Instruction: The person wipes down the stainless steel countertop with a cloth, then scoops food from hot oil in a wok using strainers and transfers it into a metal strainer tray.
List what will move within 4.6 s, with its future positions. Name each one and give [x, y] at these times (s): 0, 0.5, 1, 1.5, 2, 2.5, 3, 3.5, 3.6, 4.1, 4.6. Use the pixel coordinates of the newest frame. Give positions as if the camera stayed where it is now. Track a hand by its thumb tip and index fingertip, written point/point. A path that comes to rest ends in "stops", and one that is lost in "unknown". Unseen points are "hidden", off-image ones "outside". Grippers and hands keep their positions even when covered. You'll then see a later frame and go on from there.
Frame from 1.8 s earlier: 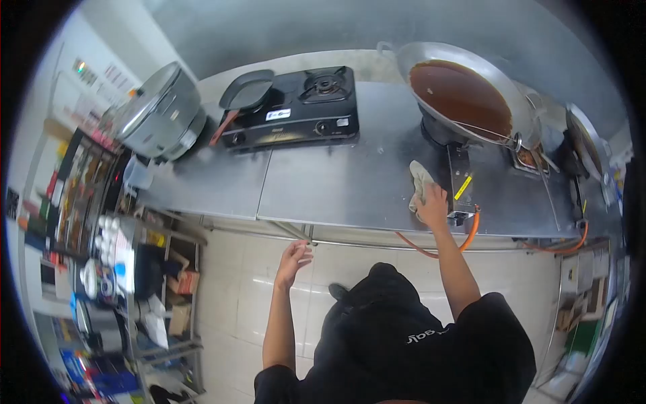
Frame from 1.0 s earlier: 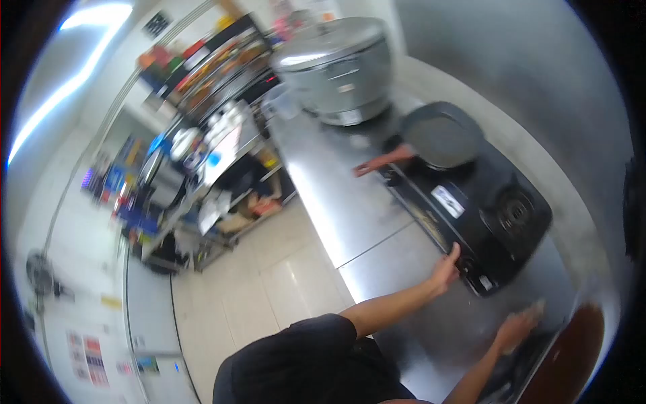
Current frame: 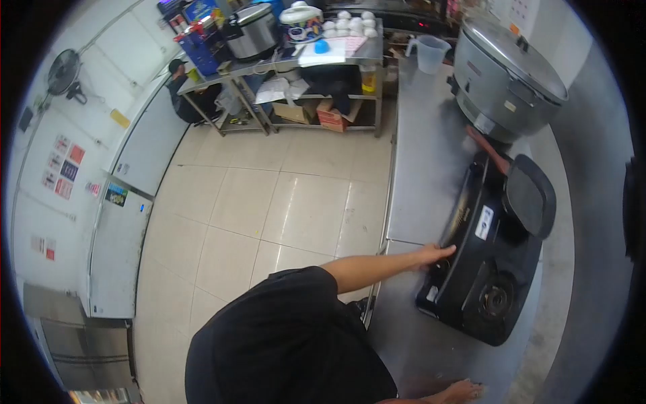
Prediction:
beige cleaning cloth: [471, 391] [487, 380] [510, 339] [534, 254] [490, 310] [461, 374] [506, 345] [418, 324] [400, 304] [421, 390] [481, 376]
black two-burner gas stove: [487, 250] [475, 245] [456, 236] [449, 233] [453, 233] [456, 235] [457, 240] [461, 235] [463, 237] [470, 247] [471, 251]
left hand: [454, 247]/[449, 259] [444, 218]/[437, 229] [409, 191]/[403, 181] [405, 186]/[398, 178] [410, 193]/[405, 183] [411, 193]/[404, 183] [417, 195]/[408, 185] [412, 192]/[407, 183] [422, 196]/[418, 189] [431, 223]/[429, 215] [433, 226]/[430, 231]
right hand: [474, 381]/[485, 383] [488, 369]/[500, 375] [516, 328]/[527, 330] [533, 247]/[538, 239] [482, 312]/[487, 299] [456, 387]/[468, 382] [511, 346]/[519, 340] [412, 327]/[428, 318] [393, 306]/[408, 297] [420, 395]/[430, 394] [477, 375]/[488, 370]

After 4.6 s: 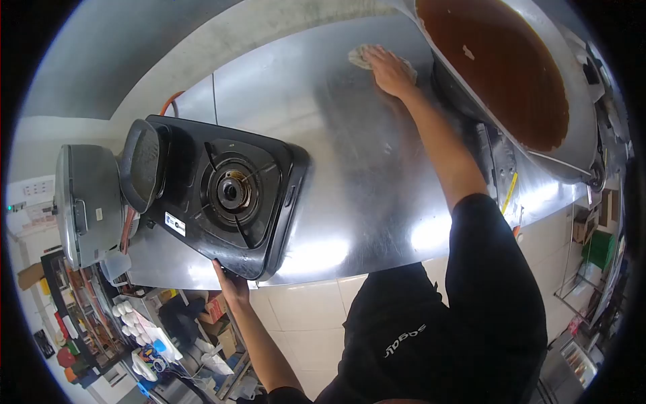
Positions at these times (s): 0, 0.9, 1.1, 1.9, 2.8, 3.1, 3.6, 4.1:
beige cleaning cloth: [378, 63] [450, 197] [370, 256] [408, 203] [308, 202] [266, 215] [198, 257] [111, 184]
black two-burner gas stove: [220, 192] [226, 156] [228, 150] [223, 149] [234, 126] [240, 127] [235, 122] [235, 122]
left hand: [214, 262]/[226, 250] [246, 219]/[252, 212] [248, 209]/[268, 203] [186, 211]/[206, 198] [209, 176]/[226, 187] [224, 170]/[240, 189] [192, 275]/[193, 266] [174, 274]/[171, 275]
right hand: [378, 69]/[365, 56] [452, 207]/[454, 188] [369, 261]/[360, 246] [411, 209]/[415, 187] [316, 205]/[303, 186] [279, 227]/[268, 208] [206, 259]/[194, 250] [116, 185]/[110, 181]

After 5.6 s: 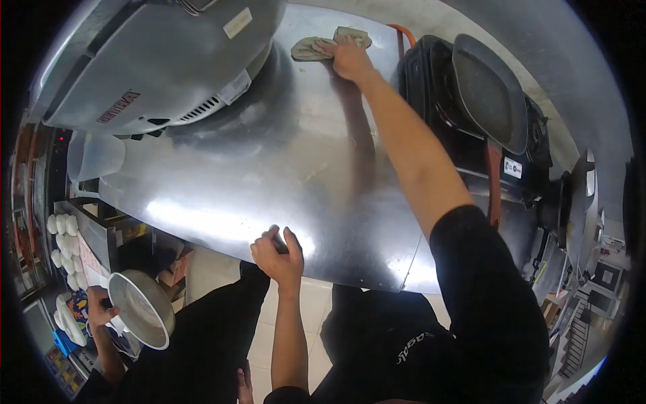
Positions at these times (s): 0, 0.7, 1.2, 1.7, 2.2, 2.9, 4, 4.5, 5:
beige cleaning cloth: [328, 45] [374, 111] [386, 288] [509, 301] [512, 300] [549, 279] [552, 255] [535, 308] [560, 246]
black two-burner gas stove: [479, 126] [479, 126] [479, 126] [487, 131] [493, 148] [490, 164] [526, 215] stops
gas wok burner with yellow label: [548, 232] [548, 232] [548, 232] [548, 232] [548, 232] [548, 232] [548, 232] [548, 232] [540, 254]
left hand: [287, 230]/[278, 230] [271, 264]/[267, 259] [437, 243]/[427, 233] [493, 180]/[477, 172] [485, 193]/[471, 187] [475, 197]/[459, 188] [518, 316]/[516, 316] [529, 304]/[527, 303] [542, 285]/[547, 280]
right hand: [338, 58]/[317, 46] [378, 116]/[361, 112] [388, 308]/[378, 299] [513, 310]/[514, 300] [515, 307]/[517, 296] [550, 282]/[555, 272] [550, 260]/[553, 253] [535, 309]/[538, 304] [557, 250]/[563, 243]

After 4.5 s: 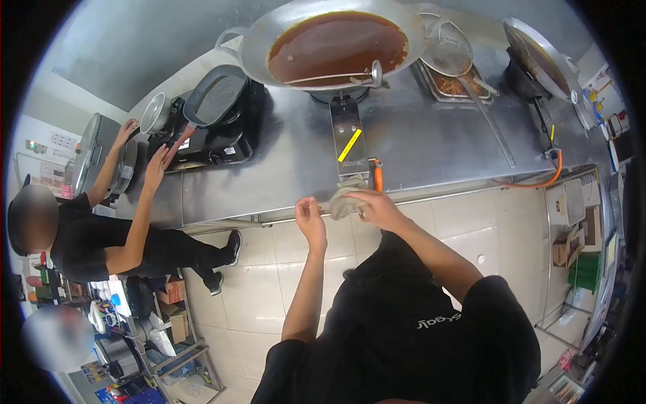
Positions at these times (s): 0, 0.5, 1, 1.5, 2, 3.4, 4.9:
beige cleaning cloth: [348, 200] [413, 100] [355, 121] [400, 146] [410, 185] [438, 175] [441, 177]
gas wok burner with yellow label: [347, 123] [344, 137] [296, 137] [302, 124] [314, 115] [315, 124] [315, 124]
left hand: [312, 198]/[313, 199] [371, 164]/[346, 149] [297, 154]/[282, 124] [300, 160]/[283, 132] [317, 164]/[294, 141] [385, 193]/[389, 189] [399, 191]/[403, 187]
right hand: [361, 202]/[347, 191] [415, 109]/[416, 93] [356, 125]/[343, 117] [411, 145]/[400, 135] [414, 194]/[399, 188] [455, 181]/[440, 175] [453, 181]/[439, 174]

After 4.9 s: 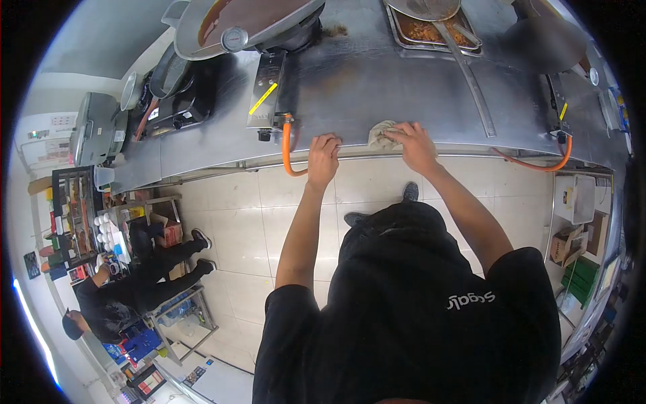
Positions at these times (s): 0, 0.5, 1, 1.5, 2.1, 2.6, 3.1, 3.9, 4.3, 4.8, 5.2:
beige cleaning cloth: [390, 136] [390, 107] [372, 145] [531, 139] [518, 113] [517, 65] [489, 19] outside outside outside [370, 1]
metal strainer tray with fried crumbs: [432, 22] [432, 22] [432, 22] [432, 22] [432, 22] [436, 20] [431, 42] [410, 82] [412, 82] [412, 78] [415, 78]
large long-handled mesh strainer: [426, 4] [426, 4] [426, 4] [426, 4] [426, 4] outside [414, 12] [395, 56] [397, 55] [398, 49] [400, 48]
left hand: [335, 149]/[339, 146] [339, 164]/[348, 158] [348, 206]/[346, 197] [404, 184]/[403, 176] [438, 65]/[438, 65] [420, 52]/[420, 52] [406, 90]/[408, 91] [383, 140]/[375, 137] [380, 142]/[379, 140] [382, 137]/[379, 131] [385, 135]/[379, 131]
right hand: [406, 143]/[387, 133] [398, 110]/[386, 97] [366, 155]/[350, 148] [536, 153]/[538, 137] [516, 119]/[521, 108] [512, 67]/[518, 59] [483, 17]/[489, 10] outside outside outside outside

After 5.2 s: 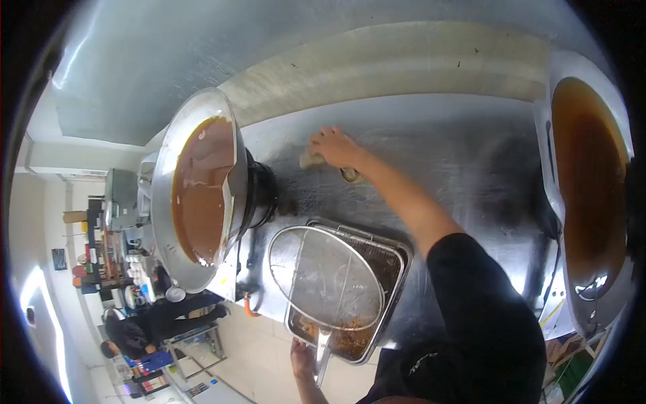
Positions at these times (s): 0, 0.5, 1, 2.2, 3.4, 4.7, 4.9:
beige cleaning cloth: [328, 160] [440, 149] [455, 287] [384, 325] [306, 371] [297, 342] [297, 338]
metal strainer tray with fried crumbs: [349, 292] [347, 292] [368, 258] [399, 203] stops
large long-handled mesh strainer: [325, 278] [328, 274] [356, 229] [381, 162] [381, 162] [425, 72] [424, 98]
left hand: [306, 341]/[304, 335] [300, 336]/[302, 326] [319, 307]/[321, 306] [329, 341]/[320, 331] [364, 398]/[363, 394] [311, 348]/[318, 342] [307, 345]/[315, 340]
right hand: [326, 156]/[314, 153] [445, 140]/[431, 128] [461, 285]/[446, 279] [389, 329]/[379, 317] [299, 372]/[300, 365] [401, 352]/[415, 343] [405, 376]/[422, 368]

